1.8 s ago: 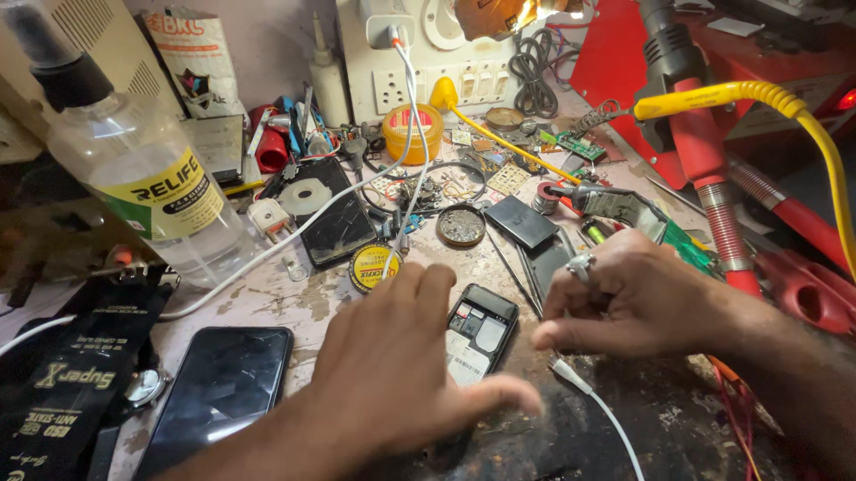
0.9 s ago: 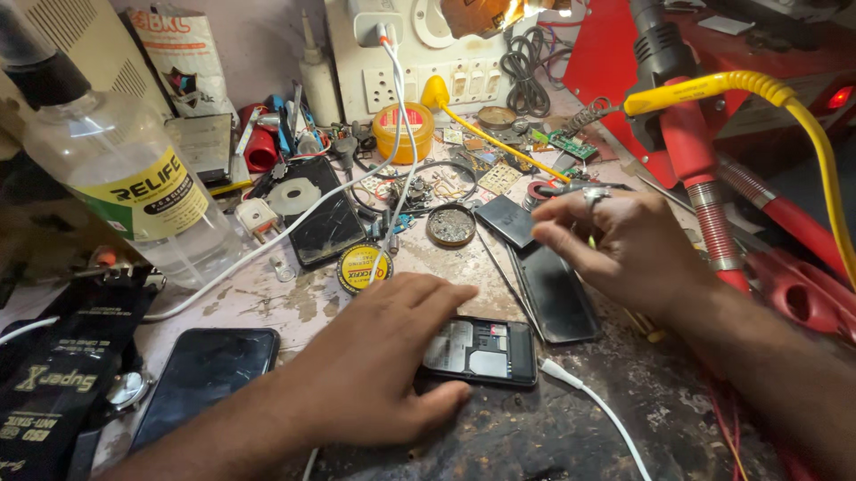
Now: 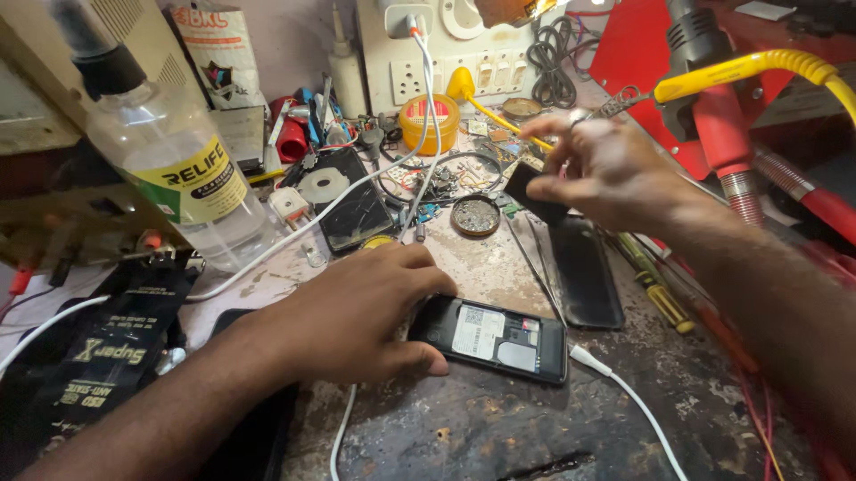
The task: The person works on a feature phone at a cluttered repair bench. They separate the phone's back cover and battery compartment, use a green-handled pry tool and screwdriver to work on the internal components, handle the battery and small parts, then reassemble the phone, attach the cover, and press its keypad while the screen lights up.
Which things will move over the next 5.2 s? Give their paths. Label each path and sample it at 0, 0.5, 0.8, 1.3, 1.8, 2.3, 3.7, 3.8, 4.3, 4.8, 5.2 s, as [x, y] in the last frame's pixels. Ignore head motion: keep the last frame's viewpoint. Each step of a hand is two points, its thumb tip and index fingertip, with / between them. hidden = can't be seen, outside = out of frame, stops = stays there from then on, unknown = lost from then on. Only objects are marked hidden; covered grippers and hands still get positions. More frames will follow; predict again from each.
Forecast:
black feature phone: [484, 338] [494, 344] [497, 344] [487, 341] [512, 346] [499, 301] [498, 306] [500, 305] [500, 311] [508, 319] [523, 330]
flat black phone battery: [538, 192] [502, 328] [504, 337] [498, 345] hidden hidden hidden hidden hidden hidden hidden
white charging cable: [621, 382] [621, 382] [621, 382] [621, 382] [675, 454] [695, 472] outside outside outside outside [507, 407]
left hand: [440, 373]/[456, 291] [439, 355]/[485, 253] [442, 351]/[475, 254] [441, 349]/[469, 264] [499, 409]/[529, 296] [504, 356]/[511, 248] [501, 358]/[513, 248] [500, 357]/[512, 249] [499, 359]/[515, 260] [498, 364]/[513, 269] [509, 367]/[512, 276]
right hand: [526, 195]/[518, 145] [510, 335]/[467, 298] [513, 346]/[471, 312] [516, 359]/[474, 316] [603, 377]/[608, 346] [624, 334]/[633, 314] [593, 333]/[604, 314] [590, 334]/[602, 315] [580, 341]/[583, 322] [578, 342]/[575, 323] [540, 385]/[545, 301]

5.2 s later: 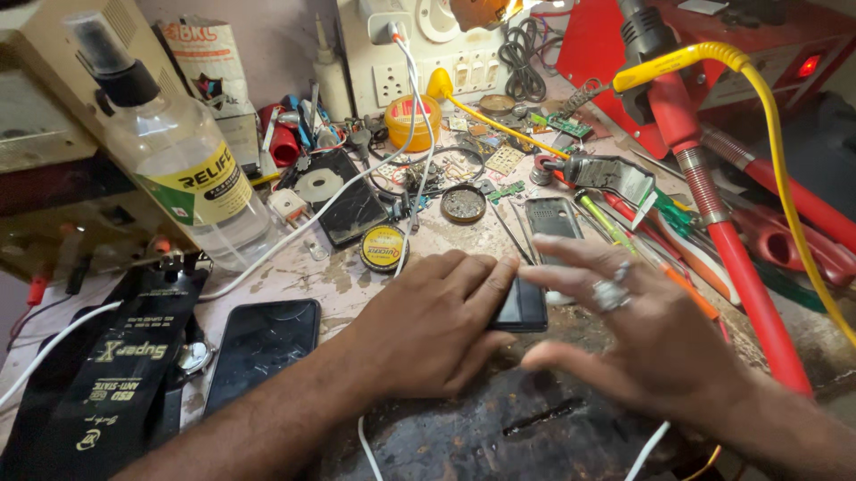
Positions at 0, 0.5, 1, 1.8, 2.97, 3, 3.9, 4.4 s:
black feature phone: [515, 305] [512, 290] [473, 225] [462, 252] [486, 290] stops
printed plastic pouch: [615, 179] [615, 179] [615, 179] [615, 179] [615, 179] [615, 179] [740, 202] hidden
left hand: [504, 343]/[500, 259] [479, 256]/[446, 193] [455, 257]/[439, 183] [459, 301]/[423, 210] [462, 312]/[458, 297] [464, 322]/[461, 305] [460, 314]/[449, 293] [465, 302]/[443, 299]
right hand: [533, 354]/[532, 276] [554, 308]/[546, 288] [483, 268]/[462, 230] [593, 186]/[592, 166] [605, 138]/[607, 126] [604, 142]/[607, 127] [749, 138]/[765, 123] [730, 188]/[726, 182]

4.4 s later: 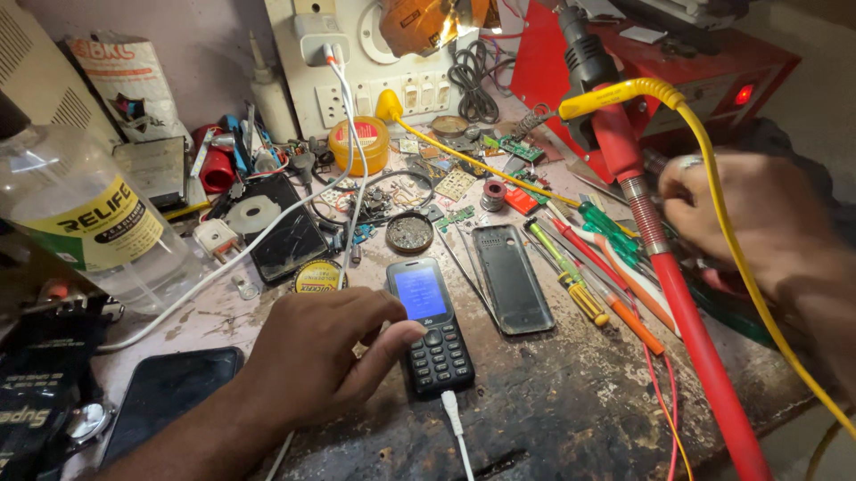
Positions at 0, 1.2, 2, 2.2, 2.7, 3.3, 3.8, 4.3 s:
black feature phone: [431, 327] [431, 327] [416, 310] [435, 303] [435, 278] [438, 302] [448, 321] [448, 321]
round tin with yellow lid: [318, 279] [318, 279] [318, 279] [318, 279] [318, 279] [328, 298] [375, 254] [393, 253]
dark phone back cover: [511, 278] [507, 271] [513, 250] stops
left hand: [416, 335]/[395, 331] [386, 297]/[390, 266] [329, 237]/[333, 229] [335, 244]/[341, 231] [310, 253]/[324, 230] [348, 334]/[346, 269] [390, 312]/[373, 244] [411, 314]/[386, 231]
right hand: [680, 208]/[677, 202] [507, 286]/[508, 258] [411, 363]/[448, 248] [443, 347]/[480, 271] [452, 318]/[448, 271] [457, 336]/[440, 271] [418, 330]/[395, 227] [432, 308]/[425, 219]

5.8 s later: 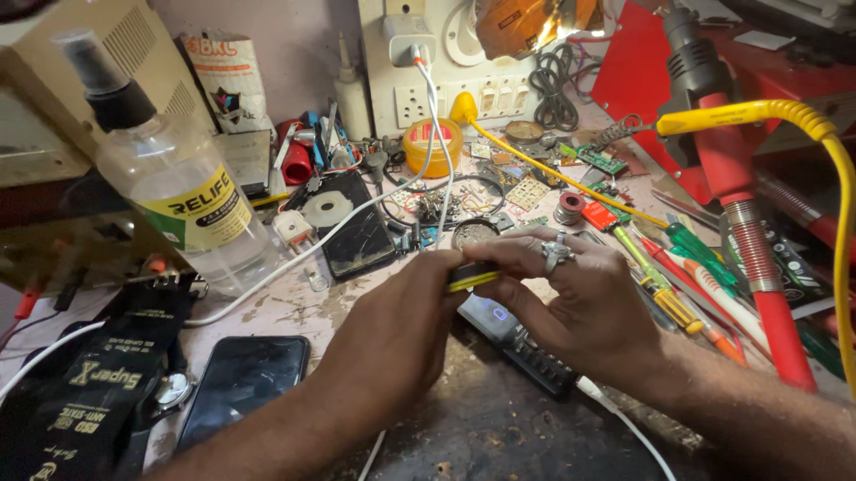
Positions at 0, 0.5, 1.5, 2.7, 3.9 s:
round tin with yellow lid: [472, 277] [473, 274] outside hidden hidden
left hand: [453, 303]/[461, 258] [460, 297]/[457, 251] [509, 355]/[497, 296] [433, 274]/[428, 242] [446, 279]/[436, 239]
right hand: [490, 285]/[475, 244] [495, 283]/[487, 248] outside [662, 5]/outside [596, 339]/[623, 337]

